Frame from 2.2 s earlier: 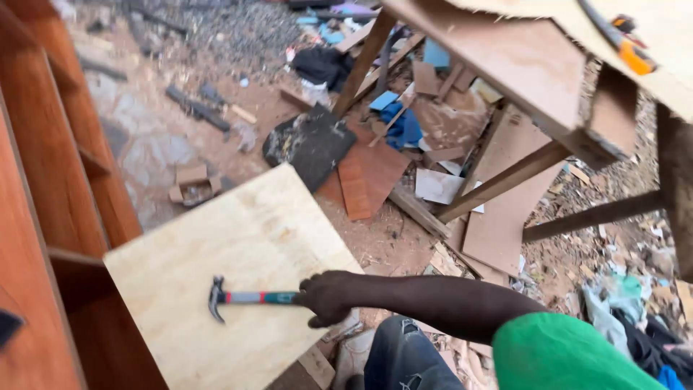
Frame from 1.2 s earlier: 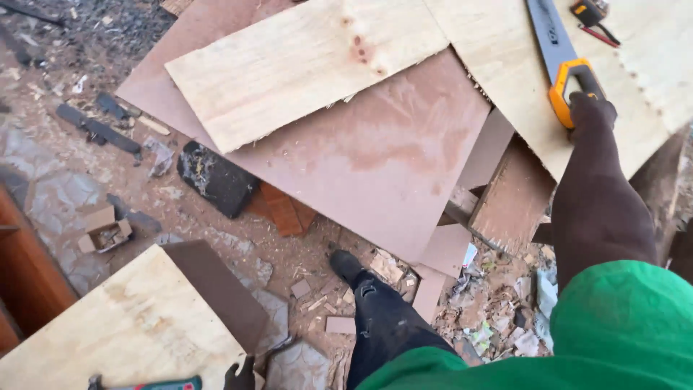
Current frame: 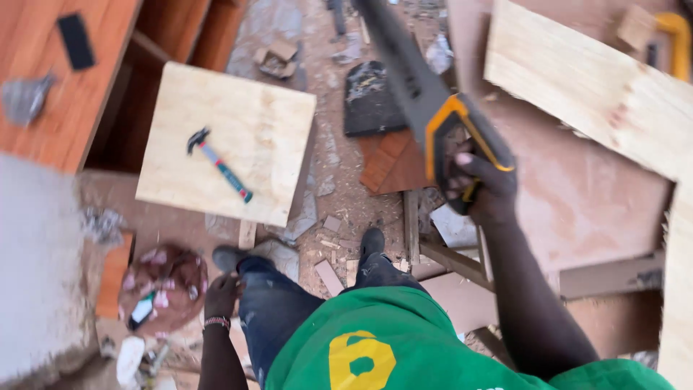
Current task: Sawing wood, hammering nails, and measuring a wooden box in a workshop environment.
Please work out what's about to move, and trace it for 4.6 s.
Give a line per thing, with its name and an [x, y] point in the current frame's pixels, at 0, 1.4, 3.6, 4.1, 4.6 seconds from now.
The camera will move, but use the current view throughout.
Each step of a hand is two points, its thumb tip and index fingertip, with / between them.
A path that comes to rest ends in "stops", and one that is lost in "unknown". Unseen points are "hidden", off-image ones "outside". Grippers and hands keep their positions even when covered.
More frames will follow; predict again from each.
hand saw with orange and grey handle: [420, 92] [243, 205] [215, 213] [123, 210] [75, 193]
left hand: [236, 273]/[241, 273] [151, 199]/[155, 203] [153, 207]/[152, 213] [177, 213]/[173, 207] [181, 206]/[178, 207]
right hand: [460, 159]/[460, 158] [269, 227]/[282, 221] [209, 234]/[226, 229] [133, 225]/[142, 217] [100, 225]/[115, 219]

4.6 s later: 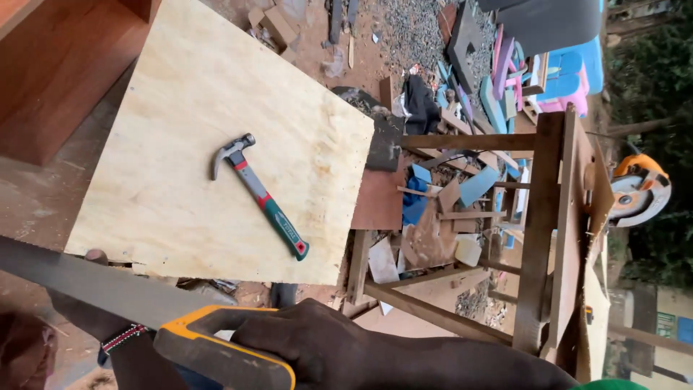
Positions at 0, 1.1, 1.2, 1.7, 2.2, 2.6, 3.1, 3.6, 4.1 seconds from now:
hand saw with orange and grey handle: [141, 305] [176, 295] [181, 297] [152, 318] [129, 297] [112, 318] [198, 261] [200, 290] [225, 287]
small pale plywood offcut strip: [114, 262] [112, 272] [87, 294] [73, 277] [58, 260] stops
left hand: [118, 253]/[110, 255] [113, 265]/[107, 271] [89, 285]/[69, 295] [52, 277]/[19, 254] [122, 255]/[74, 236] [117, 257]/[65, 237] [115, 263]/[111, 240] [111, 270]/[126, 252] [82, 282]/[144, 281]
right hand: outside/[217, 353] [277, 339]/[272, 324] [279, 339]/[273, 320] [252, 342]/[245, 341] [192, 316]/[230, 295] [181, 335]/[155, 286] [275, 294]/[251, 282] [275, 311]/[291, 297] [306, 307]/[327, 307]

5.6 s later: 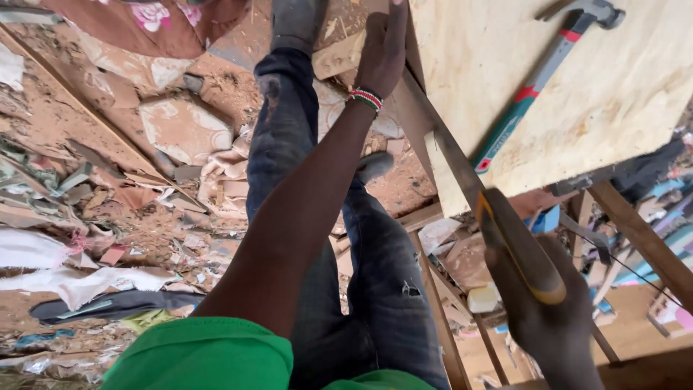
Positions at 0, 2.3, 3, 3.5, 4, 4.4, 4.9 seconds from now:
hand saw with orange and grey handle: [463, 173] [462, 219] [470, 257] [440, 220] [437, 207] [470, 285] [467, 290]
left hand: [396, 6]/[388, 56] [415, 44]/[405, 55] unknown
right hand: [491, 254]/[513, 275] [481, 292]/[485, 304] [494, 330]/[499, 341] [462, 298]/[465, 279] [458, 275]/[464, 268] [475, 331]/[482, 335] [504, 355]/[495, 347]

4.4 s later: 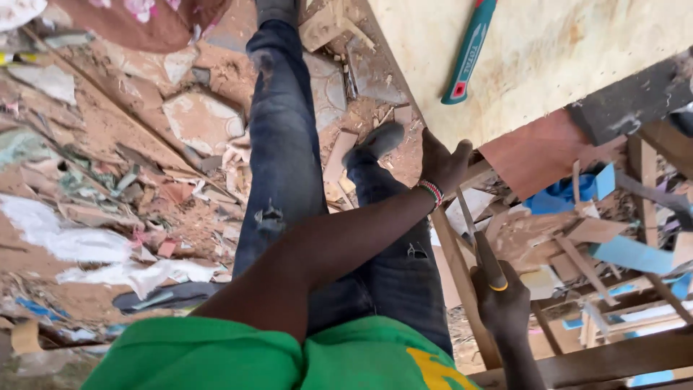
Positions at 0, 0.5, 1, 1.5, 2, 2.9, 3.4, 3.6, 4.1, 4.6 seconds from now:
hand saw with orange and grey handle: [470, 227] [451, 221] [351, 13] outside [377, 50] [492, 249] [547, 209] [599, 204] [596, 157] [675, 102]
left hand: [463, 139]/[437, 127] outside outside outside [405, 62]/[388, 39] [438, 62]/[384, 70] [469, 116]/[457, 98] [558, 66]/[569, 54] [636, 23]/outside outside
right hand: [477, 273]/[487, 279] [498, 287]/[482, 274] [456, 134]/[441, 147] [428, 61]/[435, 68] [423, 118]/[443, 130] [474, 273]/[474, 278] [509, 253]/[510, 248] [548, 254]/[536, 258] [547, 201]/[529, 201] [647, 130]/[628, 140]

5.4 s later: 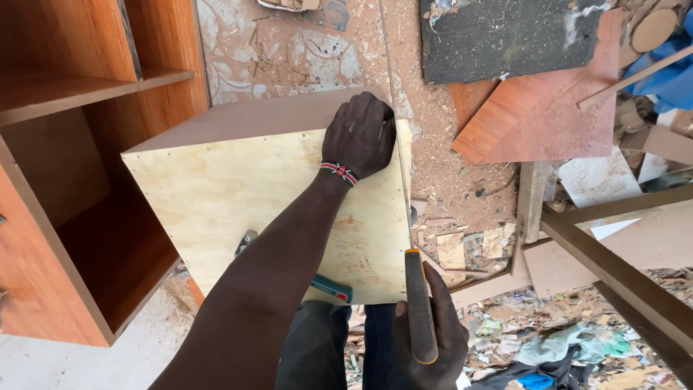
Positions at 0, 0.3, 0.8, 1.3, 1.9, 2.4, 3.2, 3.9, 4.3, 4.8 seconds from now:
hand saw with orange and grey handle: [408, 217] [410, 218] [416, 240] [424, 268] [409, 180] [413, 210] [400, 142] [422, 190] [411, 185] [423, 179]

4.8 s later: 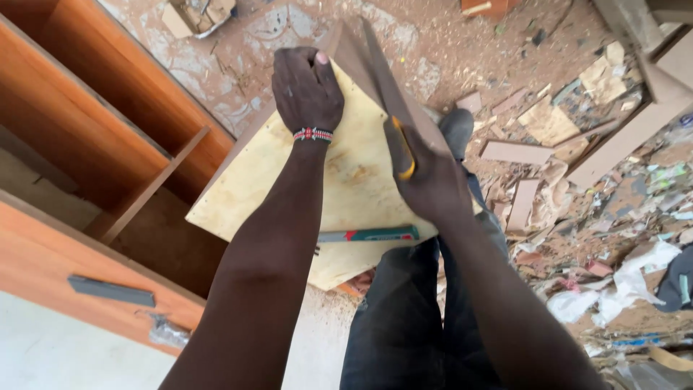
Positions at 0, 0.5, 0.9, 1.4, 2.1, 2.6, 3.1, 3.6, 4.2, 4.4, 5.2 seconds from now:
hand saw with orange and grey handle: [390, 97] [380, 89] [367, 90] [386, 90] [388, 88] [394, 118] [412, 147] [416, 161] [435, 153] [445, 169] [461, 169]
right hand: [398, 154]/[398, 121] [381, 146]/[380, 111] [377, 180]/[378, 123] [381, 154]/[388, 105] [388, 151]/[393, 108] [395, 195]/[404, 144] [416, 239]/[427, 178] [422, 255]/[438, 204] [449, 227]/[450, 185] [448, 245]/[460, 200] [461, 236]/[470, 198]

